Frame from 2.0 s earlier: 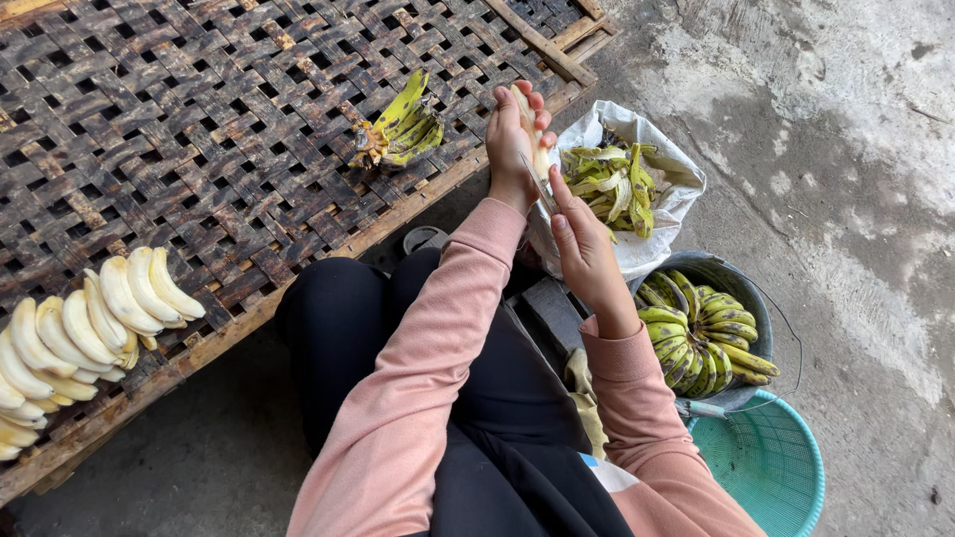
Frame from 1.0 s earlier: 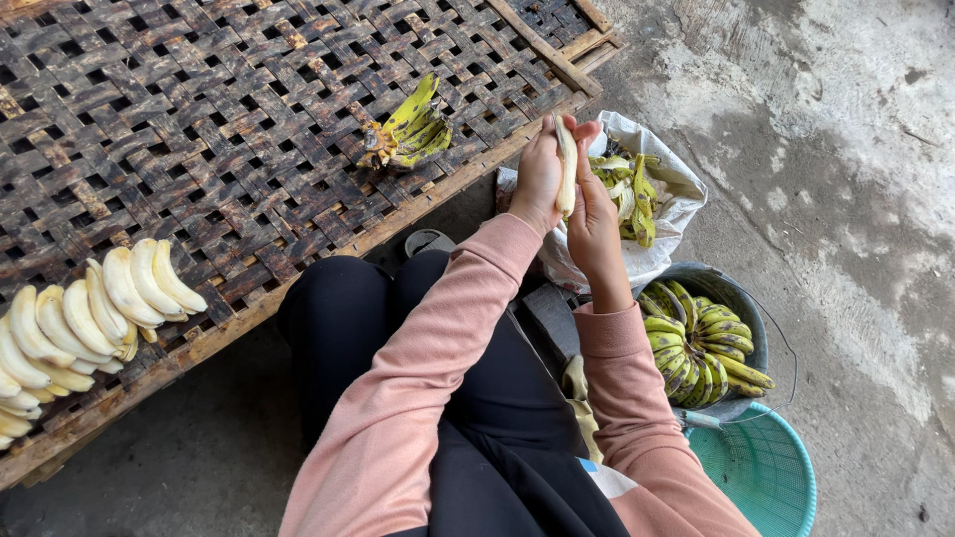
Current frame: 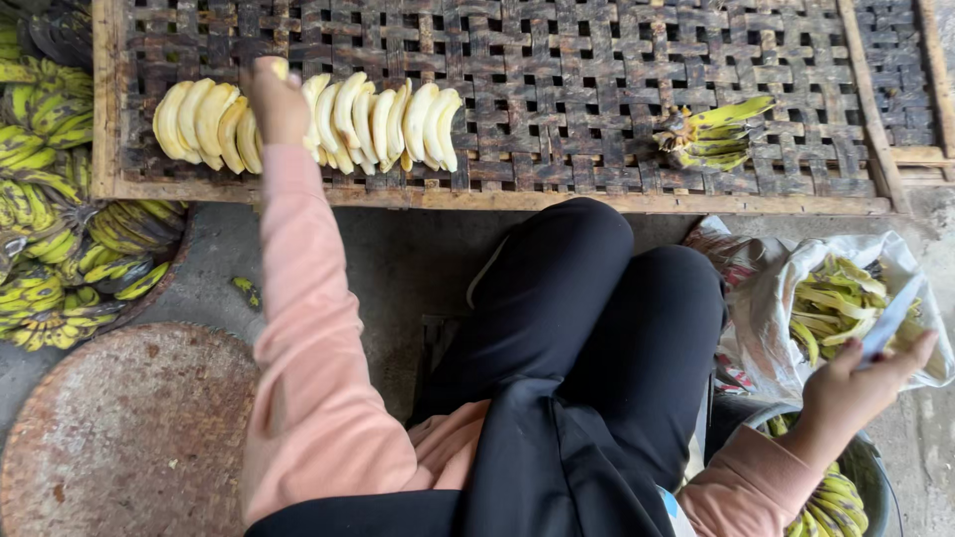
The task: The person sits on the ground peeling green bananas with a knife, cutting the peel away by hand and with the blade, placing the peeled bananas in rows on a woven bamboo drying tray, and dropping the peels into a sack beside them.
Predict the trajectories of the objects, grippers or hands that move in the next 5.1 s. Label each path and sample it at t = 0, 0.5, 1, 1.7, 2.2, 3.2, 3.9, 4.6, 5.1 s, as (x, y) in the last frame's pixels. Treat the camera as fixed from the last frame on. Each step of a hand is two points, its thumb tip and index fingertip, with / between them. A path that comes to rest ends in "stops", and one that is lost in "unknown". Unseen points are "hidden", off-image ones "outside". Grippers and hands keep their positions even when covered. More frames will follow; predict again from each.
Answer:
kitchen knife: (886, 325) (923, 413) (860, 427) (832, 414) (821, 413) (872, 317) (936, 276) (931, 277) (910, 347)
peeled banana: (275, 75) (280, 120) (280, 120) (280, 120) (280, 120) hidden hidden hidden hidden
small banana: (734, 112) (734, 112) (725, 101) (677, 72) (864, 95) (894, 271) (874, 256) (874, 263) (814, 193)
left hand: (292, 66)/(279, 46) (332, 21)/outside (718, 122)/(704, 69) (700, 53)/(670, 65) (847, 123)/(840, 99) (864, 275)/(900, 260) (855, 257)/(874, 236) (861, 279)/(880, 245) (786, 173)/(785, 163)
right hand: (855, 352)/(935, 340) (884, 429)/outside (829, 438)/(905, 453) (807, 421)/(875, 429) (858, 391)/(924, 388) (916, 316)/(880, 295) (904, 250)/(904, 254) (884, 260)/(901, 254) (901, 313)/(901, 310)

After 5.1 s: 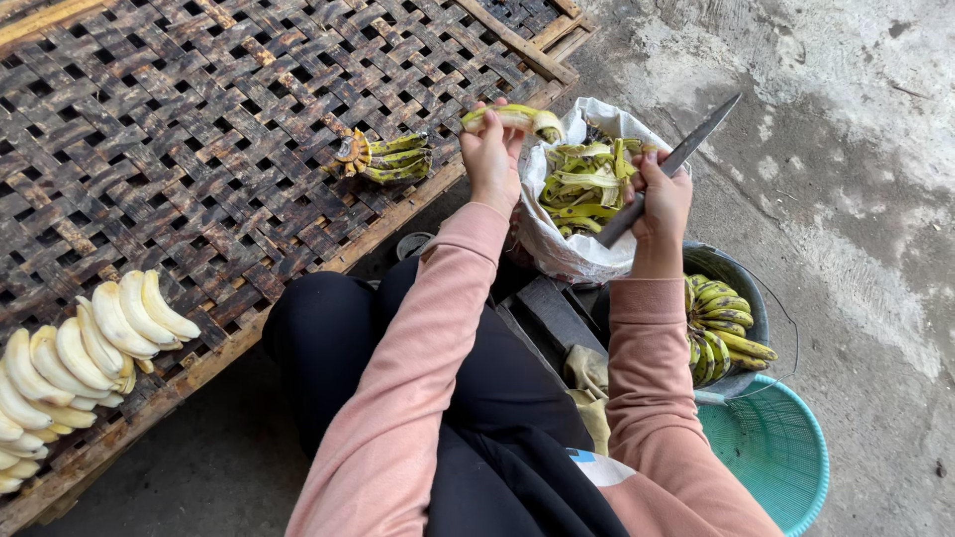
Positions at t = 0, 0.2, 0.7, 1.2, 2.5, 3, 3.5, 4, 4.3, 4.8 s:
kitchen knife: (668, 167) (635, 190) (595, 150) (634, 207) (673, 192) (636, 185) (592, 176) (586, 163) (655, 167) (606, 164)
small banana: (510, 118) (530, 125) (542, 134) (580, 169) (654, 168) (609, 159) (560, 162) (568, 177) (567, 166) (588, 134)
left hand: (493, 111)/(489, 102) (532, 124)/(510, 109) (553, 124)/(533, 113) (580, 145)/(594, 145) (584, 181)/(601, 159) (598, 166)/(602, 202) (561, 131)/(586, 121) (574, 138)/(600, 135) (569, 131)/(597, 129) (592, 135)/(596, 115)
right hand: (643, 149)/(643, 146) (631, 160)/(643, 140) (571, 161)/(583, 143) (642, 131)/(639, 129) (655, 188)/(653, 181) (602, 190)/(613, 171) (594, 203)/(613, 151) (592, 192)/(596, 148) (658, 152)/(658, 120) (614, 156)/(607, 122)

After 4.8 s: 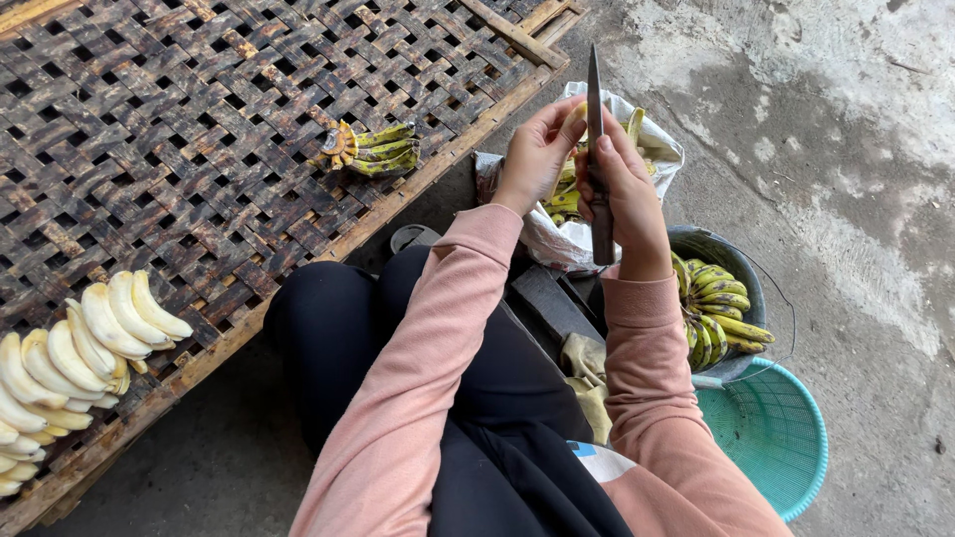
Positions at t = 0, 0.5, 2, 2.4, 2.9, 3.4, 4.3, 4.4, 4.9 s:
kitchen knife: (597, 149) (607, 187) (527, 183) (544, 176) (525, 147) (504, 116) (676, 171) (685, 175) (664, 209)
small banana: (579, 119) (528, 116) (514, 139) (533, 147) (542, 160) (511, 146) outside outside outside
left hand: (582, 120)/(587, 100) (514, 84)/(515, 59) (478, 88)/(497, 82) (504, 98)/(527, 91) (519, 120)/(544, 114) (528, 110)/(534, 94) outside outside (437, 178)/(422, 114)
right hand: (605, 141)/(598, 106) (616, 160)/(597, 150) (544, 209)/(545, 163) (547, 197)/(548, 152) (549, 182)/(548, 136) (535, 165)/(533, 110) (676, 201)/(694, 170) (683, 205)/(703, 176) (659, 228)/(684, 203)

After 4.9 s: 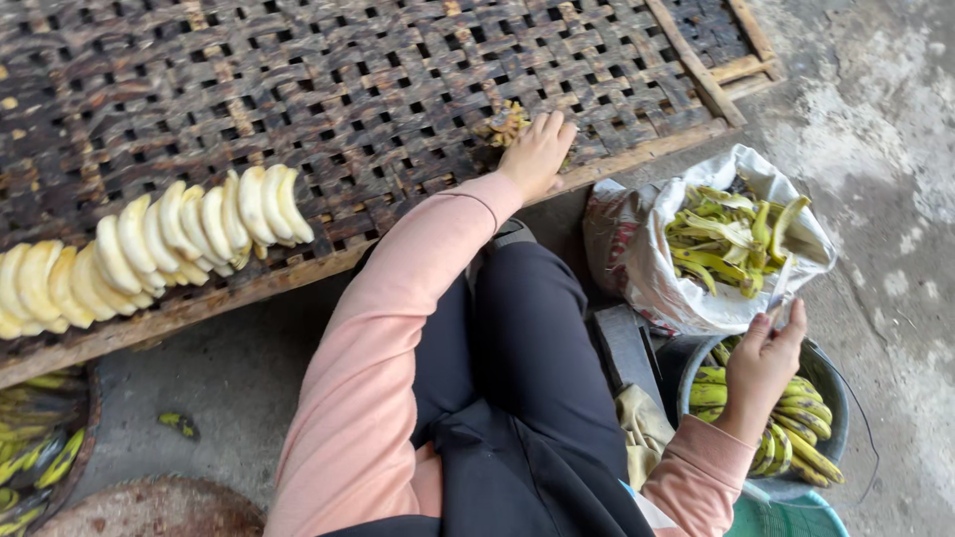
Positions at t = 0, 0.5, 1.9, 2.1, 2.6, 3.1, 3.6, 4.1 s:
kitchen knife: (777, 298) (763, 312) (735, 362) (740, 331) (800, 300) (805, 353) (797, 378) (749, 289)
small banana: hidden hidden (529, 91) (529, 91) (529, 91) (529, 91) (531, 94) (777, 96)
left hand: (559, 182)/(573, 118) (510, 141)/(500, 87) (716, 211)/(712, 167) (657, 180)/(641, 177) (655, 173)/(655, 169) (624, 128)/(620, 130) (542, 81)/(543, 74) (764, 127)/(760, 75)
right hand: (764, 316)/(802, 302) (751, 329)/(785, 314) (782, 302)/(794, 321) (761, 273)/(763, 281) (798, 294)/(804, 295) (791, 323)/(794, 323) (829, 376)/(854, 359) (779, 261)/(810, 225)

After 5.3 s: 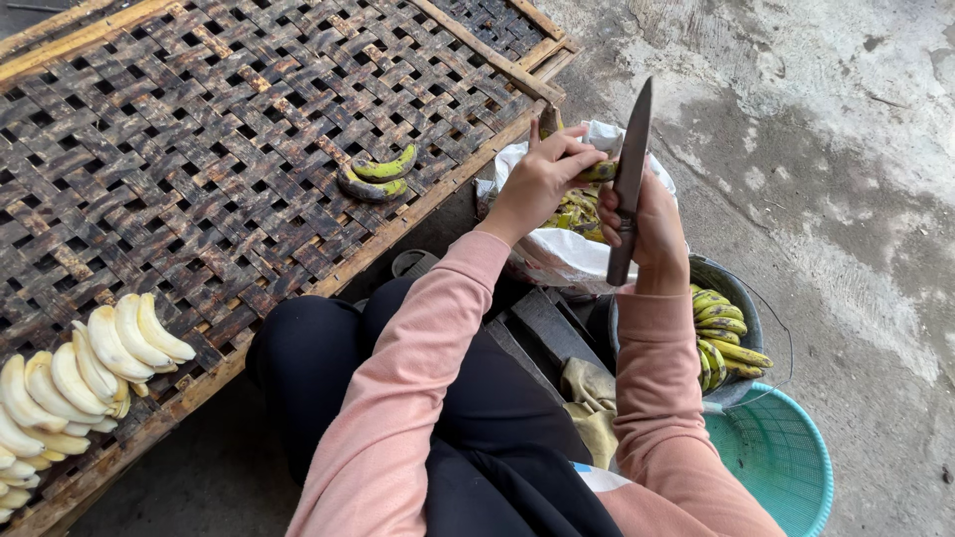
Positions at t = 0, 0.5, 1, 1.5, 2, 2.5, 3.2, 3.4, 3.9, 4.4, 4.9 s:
kitchen knife: (630, 179) (622, 183) (638, 184) (632, 199) (609, 186) (648, 203) (634, 145) (614, 146) (638, 171) (609, 166) (666, 176)
small banana: (571, 152) (568, 139) (589, 157) (525, 135) (566, 143) (562, 149) (576, 170) (569, 152) (509, 136) (555, 152) (565, 132)
left hand: (582, 175)/(603, 158) (581, 163)/(598, 147) (598, 174)/(608, 139) (509, 120)/(523, 104) (562, 143)/(567, 126) (565, 161)/(573, 133) (576, 156)/(583, 141) (577, 160)/(575, 141) (496, 119)/(504, 113) (559, 141)/(551, 130) (552, 161)/(551, 135)
right hand: (648, 157)/(615, 164) (627, 176)/(613, 156) (661, 161)/(622, 171) (652, 166)/(636, 175) (584, 178)/(583, 177) (637, 151)/(629, 155) (600, 143)/(594, 142) (582, 146)/(585, 142) (623, 150)/(621, 158) (564, 179)/(577, 160) (643, 160)/(644, 155)

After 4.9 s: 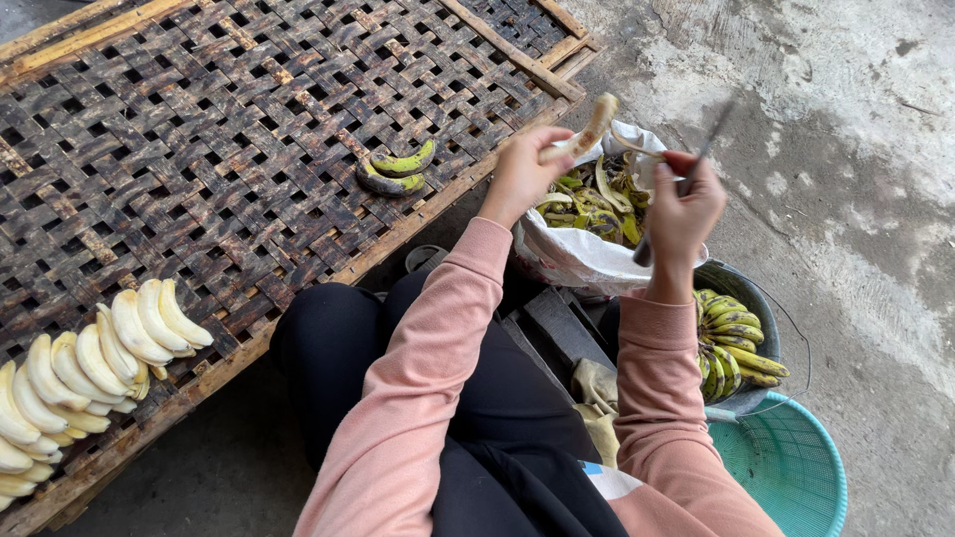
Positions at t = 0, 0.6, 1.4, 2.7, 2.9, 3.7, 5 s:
kitchen knife: (686, 179) (575, 200) (532, 190) (529, 112) (581, 157) (650, 216) (606, 161)
small banana: (585, 131) (512, 137) (522, 154) (379, 181) (88, 276) outside hidden
small green banana: (403, 161) (403, 161) (403, 161) (403, 161) (403, 161) (403, 161) (578, 133)
left hand: (570, 160)/(570, 134) (480, 93)/(503, 86) (485, 104)/(512, 107) (374, 129)/(380, 126) (114, 224)/(96, 222) (386, 154)/(383, 127) (587, 179)/(606, 160)
right hand: (663, 162)/(665, 156) (583, 215)/(587, 171) (547, 211)/(544, 166) (545, 157)/(561, 90) (587, 189)/(610, 137) (648, 247)/(686, 209) (614, 194)/(629, 166)

